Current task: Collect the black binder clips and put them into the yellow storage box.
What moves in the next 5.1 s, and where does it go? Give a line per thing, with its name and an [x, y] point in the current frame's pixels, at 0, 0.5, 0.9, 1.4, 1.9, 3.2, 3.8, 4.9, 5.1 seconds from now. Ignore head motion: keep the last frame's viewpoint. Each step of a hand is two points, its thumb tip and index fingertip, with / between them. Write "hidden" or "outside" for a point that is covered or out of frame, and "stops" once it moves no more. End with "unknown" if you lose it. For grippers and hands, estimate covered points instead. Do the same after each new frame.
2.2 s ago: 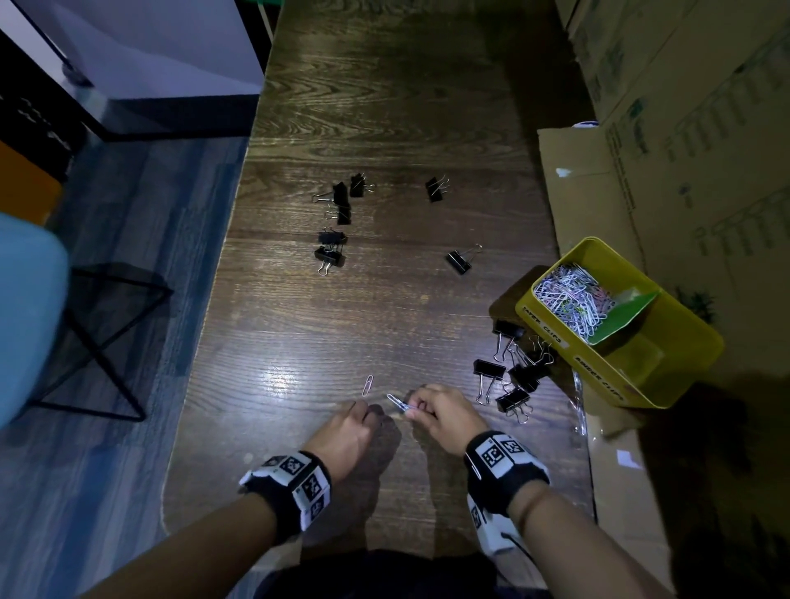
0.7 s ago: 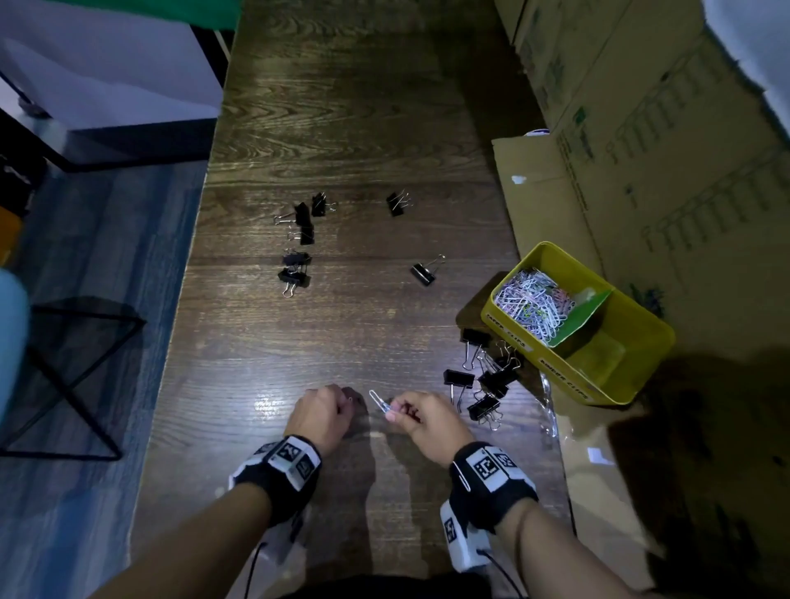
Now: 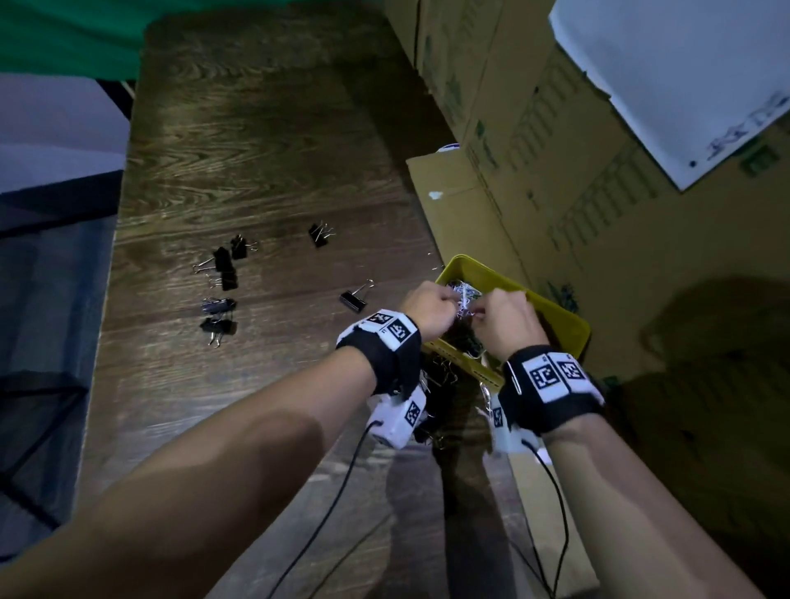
black binder clip: [239, 247] [239, 247] [239, 247] [239, 247] [264, 251] [315, 298] stops
black binder clip: [228, 279] [228, 279] [228, 279] [238, 295] [257, 300] hidden hidden hidden hidden
pile of black binder clips: [434, 395] [433, 402] [399, 377] [327, 329] [325, 437] stops
handful of black binder clips: hidden hidden hidden hidden hidden [358, 347] [426, 348] hidden hidden
left hand: [449, 303]/[465, 301] [259, 309]/[273, 295] [190, 270]/[162, 262] [245, 281]/[244, 278] [268, 260]/[271, 236] [283, 359]/[286, 347] [301, 385]/[283, 380] [535, 294]/[527, 303] [462, 287]/[465, 295]
right hand: [479, 316]/[469, 310] [414, 427]/[427, 393] [360, 412]/[391, 355] [309, 349]/[329, 309] [304, 247]/[304, 221] [347, 357]/[354, 344] [418, 341]/[416, 325] [569, 290]/[562, 288] [509, 288]/[501, 278]

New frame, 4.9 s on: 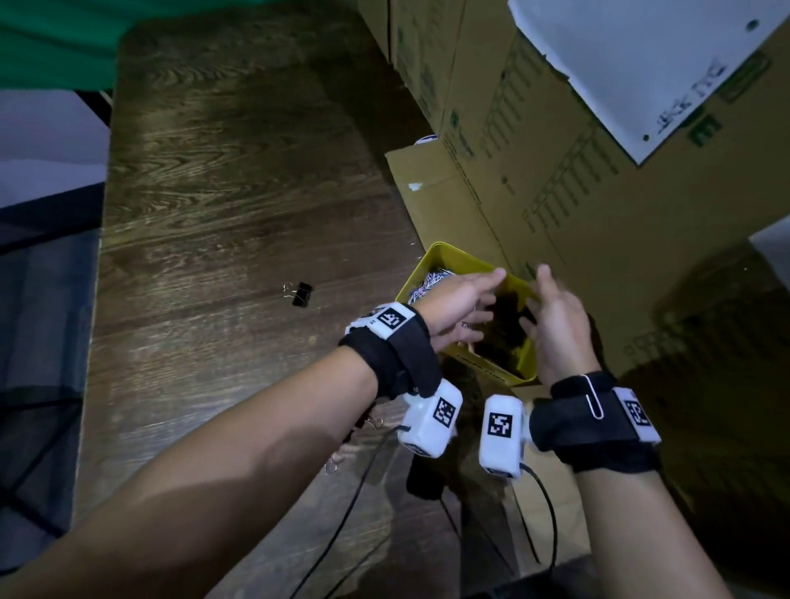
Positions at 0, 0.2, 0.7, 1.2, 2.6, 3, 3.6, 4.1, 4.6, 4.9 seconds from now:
pile of black binder clips: [311, 424] [311, 424] [328, 420] [329, 436] [329, 436] [329, 436] [329, 436] [322, 441] stops
handful of black binder clips: hidden hidden [288, 401] [260, 371] [394, 345] hidden hidden hidden hidden hidden
handful of black binder clips: hidden hidden hidden [341, 376] [512, 334] [523, 333] hidden hidden hidden hidden
handful of black binder clips: hidden hidden hidden hidden hidden hidden hidden hidden [270, 427] [300, 437]
handful of black binder clips: hidden hidden hidden hidden hidden hidden hidden hidden [368, 400] [333, 429]
left hand: [505, 273]/[502, 283] [434, 270]/[440, 279] [291, 412]/[298, 387] [256, 372]/[257, 366] [404, 316]/[430, 314] [525, 296]/[528, 312] [324, 290]/[331, 277] [303, 329]/[306, 309] [289, 444]/[300, 406] [315, 451]/[317, 424]
right hand: [539, 267]/[535, 267] [479, 268]/[471, 259] [332, 438]/[332, 390] [329, 393]/[331, 381] [520, 307]/[513, 307] [539, 282]/[511, 293] [355, 385]/[350, 350] [341, 448]/[337, 417] [349, 406]/[343, 401] [334, 446]/[326, 411]

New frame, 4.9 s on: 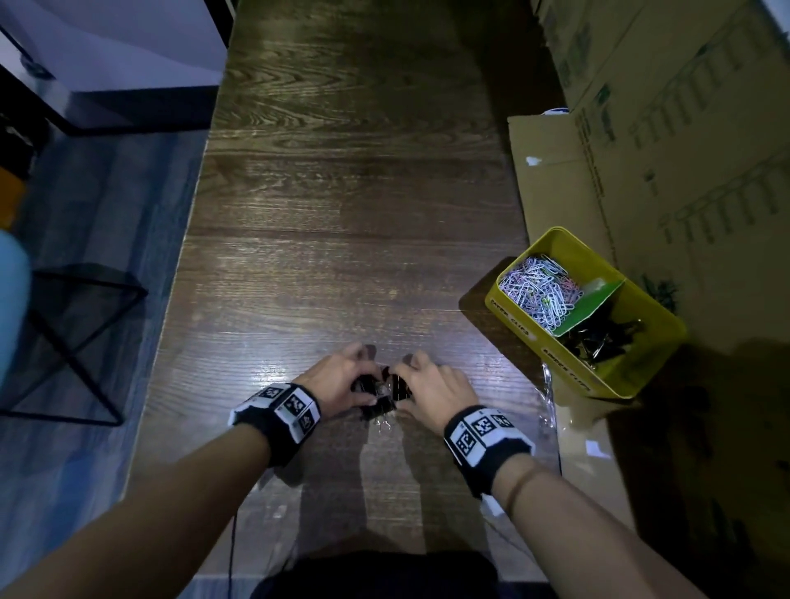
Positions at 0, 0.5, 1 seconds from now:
handful of black binder clips: [364, 384] [328, 372] [380, 400]
handful of black binder clips: [399, 387] [441, 384] [480, 385]
left hand: [377, 402]/[382, 377] [330, 350]/[355, 361] [389, 413]/[397, 378]
right hand: [397, 403]/[394, 367] [418, 395]/[425, 373] [469, 363]/[467, 348]

